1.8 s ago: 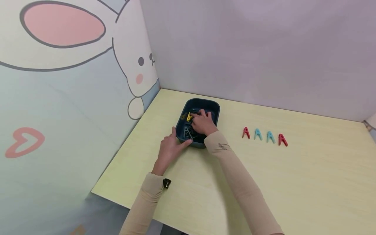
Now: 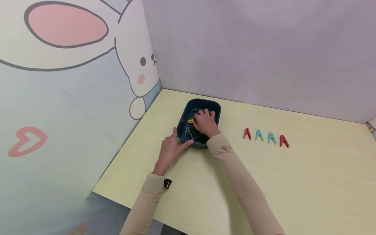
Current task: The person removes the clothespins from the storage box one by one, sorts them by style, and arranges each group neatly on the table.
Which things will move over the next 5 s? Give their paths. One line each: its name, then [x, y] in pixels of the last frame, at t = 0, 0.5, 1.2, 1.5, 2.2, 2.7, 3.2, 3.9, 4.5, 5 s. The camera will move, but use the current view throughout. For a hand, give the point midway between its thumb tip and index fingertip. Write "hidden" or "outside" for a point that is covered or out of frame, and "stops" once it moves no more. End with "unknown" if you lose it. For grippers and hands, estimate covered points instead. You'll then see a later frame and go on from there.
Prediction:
yellow clothespin: [191, 121] [193, 121] [195, 120] [195, 120] [215, 111] [253, 122] [288, 133] [298, 144] [296, 144] [298, 147]
right hand: [194, 121] [197, 120] [198, 122] [198, 123] [218, 116] [256, 127] [294, 139] [306, 154] [303, 151] [270, 131]

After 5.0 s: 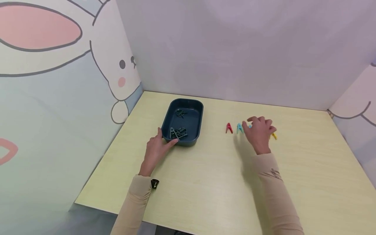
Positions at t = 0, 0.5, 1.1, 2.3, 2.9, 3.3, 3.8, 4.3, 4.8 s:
dark green A-shaped clothespin: [173, 133] [173, 133] [173, 133] [174, 133] [177, 125] [188, 121] [204, 123] [218, 129] [227, 134]
right hand: [248, 122] [206, 124] [184, 130] [180, 136] [184, 130] [194, 129] [210, 131] [225, 136] [234, 142]

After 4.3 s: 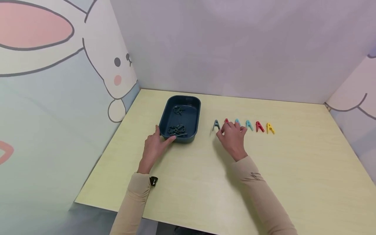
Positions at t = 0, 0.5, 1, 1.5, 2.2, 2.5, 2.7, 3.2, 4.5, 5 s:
dark green A-shaped clothespin: [216, 125] [225, 131] [226, 136] stops
right hand: [223, 133] [232, 138] [234, 143] [234, 145] [232, 139] [222, 134] [212, 130] [190, 129] [185, 134] [185, 135]

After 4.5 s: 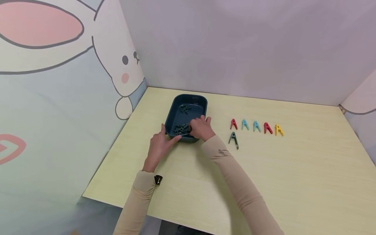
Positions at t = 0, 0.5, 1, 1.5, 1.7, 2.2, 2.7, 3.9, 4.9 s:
dark green A-shaped clothespin: [183, 133] [183, 132] [182, 132] [181, 129] [182, 126] [189, 121] [205, 121] [246, 131] [246, 137]
right hand: [190, 134] [191, 134] [191, 133] [191, 128] [192, 127] [199, 125] [216, 127] [256, 141] [256, 147]

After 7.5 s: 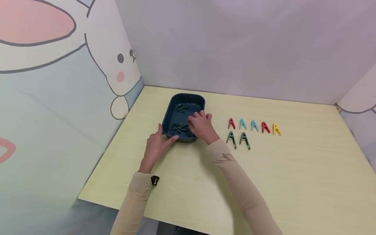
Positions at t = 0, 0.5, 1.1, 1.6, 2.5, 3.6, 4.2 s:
dark green clover-shaped clip: [184, 127] [183, 127] [185, 127] [185, 127] [197, 117] [231, 152] [229, 153]
right hand: [188, 123] [184, 123] [190, 124] [190, 126] [201, 125] [237, 163] [232, 164]

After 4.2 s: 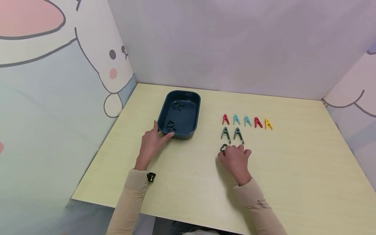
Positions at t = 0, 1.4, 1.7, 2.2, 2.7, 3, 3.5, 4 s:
dark green clover-shaped clip: [171, 125] [171, 125] [171, 125] [171, 125] [172, 125] [172, 124] [178, 118] [193, 117]
right hand: [228, 159] [186, 121] [178, 124] [175, 128] [175, 128] [176, 126] [183, 122] [199, 122]

